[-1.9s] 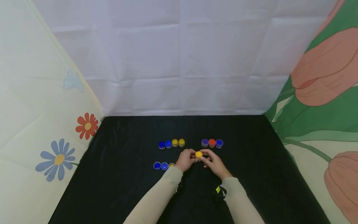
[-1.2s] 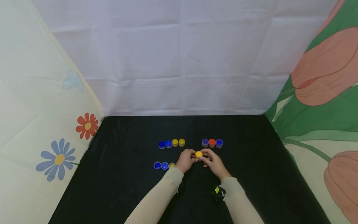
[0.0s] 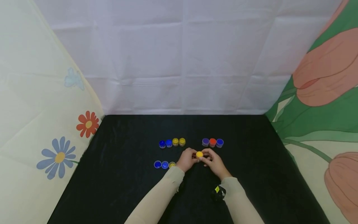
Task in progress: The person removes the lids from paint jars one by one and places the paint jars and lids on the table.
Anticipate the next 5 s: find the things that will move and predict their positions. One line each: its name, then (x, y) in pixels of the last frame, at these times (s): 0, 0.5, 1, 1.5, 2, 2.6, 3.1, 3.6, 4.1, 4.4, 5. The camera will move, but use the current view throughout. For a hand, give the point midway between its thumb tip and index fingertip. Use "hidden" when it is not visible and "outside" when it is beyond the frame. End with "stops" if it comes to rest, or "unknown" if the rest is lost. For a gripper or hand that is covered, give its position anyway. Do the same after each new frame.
yellow paint jar: (199, 157) (199, 157) (199, 157) (199, 157) (199, 157) (200, 157) (200, 157) (200, 157) (200, 156) (200, 155) (199, 148)
yellow paint jar lid: (200, 154) (200, 154) (200, 153) (200, 154) (199, 154) (200, 154) (200, 153) (201, 153) (205, 153) (207, 153) (203, 164)
left hand: (206, 159) (206, 158) (206, 158) (206, 158) (206, 158) (206, 159) (207, 159) (207, 158) (208, 157) (208, 157) (206, 149)
right hand: (208, 156) (209, 154) (209, 154) (208, 154) (209, 154) (208, 154) (208, 154) (209, 153) (212, 153) (215, 154) (211, 162)

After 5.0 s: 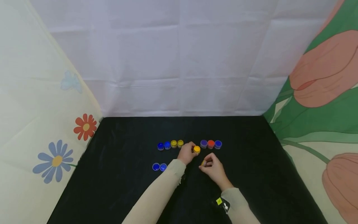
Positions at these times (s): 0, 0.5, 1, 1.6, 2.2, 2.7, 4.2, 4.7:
purple paint jar: (204, 144) (204, 144) (204, 144) (204, 144) (204, 144) (204, 144) (205, 151) (206, 155)
purple paint jar lid: (204, 142) (204, 142) (204, 142) (204, 142) (204, 142) (204, 142) (206, 150) (206, 153)
left hand: (204, 151) (204, 147) (204, 147) (203, 145) (201, 145) (207, 141) (212, 150) (213, 155)
right hand: (210, 164) (202, 170) (203, 170) (203, 170) (206, 165) (215, 152) (216, 156) (217, 156)

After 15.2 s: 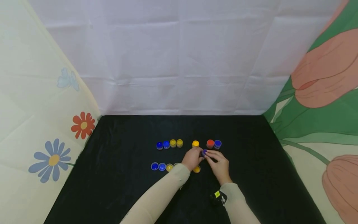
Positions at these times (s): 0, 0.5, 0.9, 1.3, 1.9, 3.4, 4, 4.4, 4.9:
purple paint jar: (204, 154) (204, 155) (204, 155) (205, 155) (206, 155) (203, 145) (203, 145) (203, 145) hidden
purple paint jar lid: (205, 152) (206, 152) (207, 152) (208, 152) (215, 157) (205, 170) stops
left hand: (211, 156) (211, 156) (211, 156) (211, 156) (213, 157) (209, 146) (209, 145) (212, 146) (217, 144)
right hand: (213, 155) (214, 154) (215, 154) (216, 153) (222, 158) (210, 171) (210, 171) (216, 163) (222, 151)

